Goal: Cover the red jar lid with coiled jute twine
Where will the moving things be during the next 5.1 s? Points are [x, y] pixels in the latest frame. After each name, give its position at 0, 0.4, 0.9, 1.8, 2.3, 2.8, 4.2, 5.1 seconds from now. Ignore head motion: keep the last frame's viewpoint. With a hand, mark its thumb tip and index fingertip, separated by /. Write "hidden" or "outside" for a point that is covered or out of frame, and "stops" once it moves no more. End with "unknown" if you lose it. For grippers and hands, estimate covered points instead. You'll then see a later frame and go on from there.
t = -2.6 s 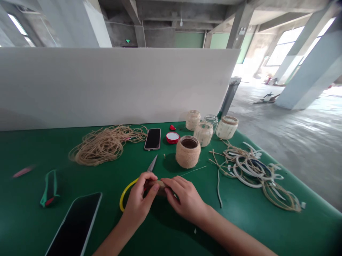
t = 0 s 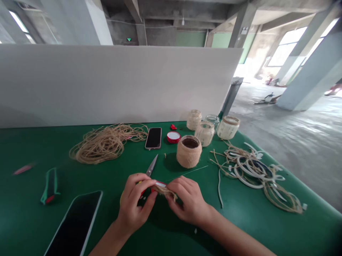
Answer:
left hand: [152, 190]/[155, 182] [151, 189]/[156, 182] [152, 189]/[157, 183] [153, 189]/[158, 184] [155, 191]/[161, 185] [154, 191]/[159, 189] [157, 190]/[162, 183] [152, 189]/[158, 184]

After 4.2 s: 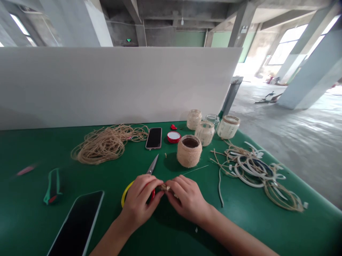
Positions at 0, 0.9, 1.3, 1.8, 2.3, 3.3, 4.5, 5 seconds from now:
left hand: [158, 189]/[163, 182] [153, 188]/[158, 184] [152, 186]/[157, 183] [152, 185]/[156, 184] [154, 187]/[159, 181] [154, 188]/[160, 183] [152, 187]/[158, 182] [152, 185]/[157, 179]

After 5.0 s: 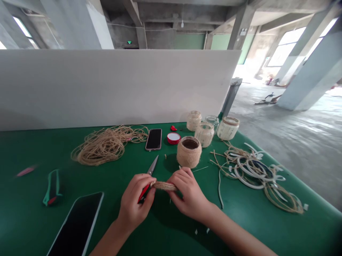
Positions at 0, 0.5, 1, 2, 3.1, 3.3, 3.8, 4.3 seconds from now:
twine-covered red jar lid: [164, 186] [164, 186] [164, 184] [165, 187] [167, 192] [170, 196] [167, 186] [172, 190]
left hand: [151, 187]/[156, 180] [152, 186]/[157, 180] [151, 186]/[157, 182] [153, 189]/[160, 181] [159, 181]/[160, 182] [164, 183]/[163, 186] [157, 177]/[159, 179] [162, 181]/[165, 183]
right hand: [170, 189]/[167, 189] [172, 189]/[168, 189] [172, 187]/[168, 188] [171, 190]/[169, 192] [169, 180]/[169, 186] [172, 175]/[176, 187] [177, 167]/[173, 180] [174, 170]/[179, 183]

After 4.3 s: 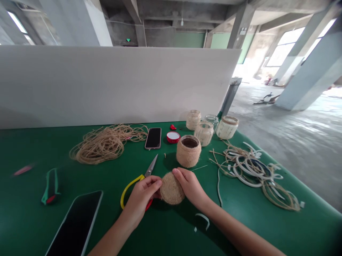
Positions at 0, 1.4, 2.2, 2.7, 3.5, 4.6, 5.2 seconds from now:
twine-covered red jar lid: [172, 188] [174, 199] [164, 201] [161, 198] [175, 174] [182, 166] [180, 169]
red and yellow scissors: [146, 176] [146, 176] [146, 176] [146, 176] [144, 169] [164, 183] [164, 183]
left hand: [162, 180]/[164, 181] [157, 189]/[160, 187] [155, 190]/[161, 189] [157, 183]/[158, 180] [146, 175]/[145, 179] [158, 195]/[161, 179] [161, 193]/[164, 180]
right hand: [174, 169]/[178, 181] [164, 179]/[163, 193] [168, 174]/[157, 197] [168, 185]/[164, 183] [180, 166]/[178, 164] [188, 162]/[185, 159] [186, 164]/[183, 162]

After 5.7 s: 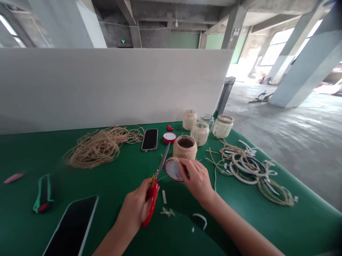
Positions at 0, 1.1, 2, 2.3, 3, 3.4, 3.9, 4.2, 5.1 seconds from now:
twine-covered red jar lid: [175, 169] [161, 201] [157, 204] [161, 204] [166, 203] [166, 205] [167, 203] [167, 203] [167, 200]
red and yellow scissors: [156, 181] [143, 177] stops
left hand: [154, 191]/[155, 183] [152, 188]/[157, 185] [150, 186]/[151, 182] [153, 189]/[156, 184] [158, 189]/[161, 186] [157, 189]/[159, 185] [156, 191]/[159, 188] [156, 191]/[156, 188] [156, 193]/[161, 196]
right hand: [181, 166]/[178, 163] [162, 187]/[160, 188] [165, 177]/[148, 189] [168, 174]/[148, 192] [164, 180]/[155, 190] [164, 181]/[154, 192] [164, 184]/[154, 193] [163, 184]/[153, 194] [160, 191]/[158, 202]

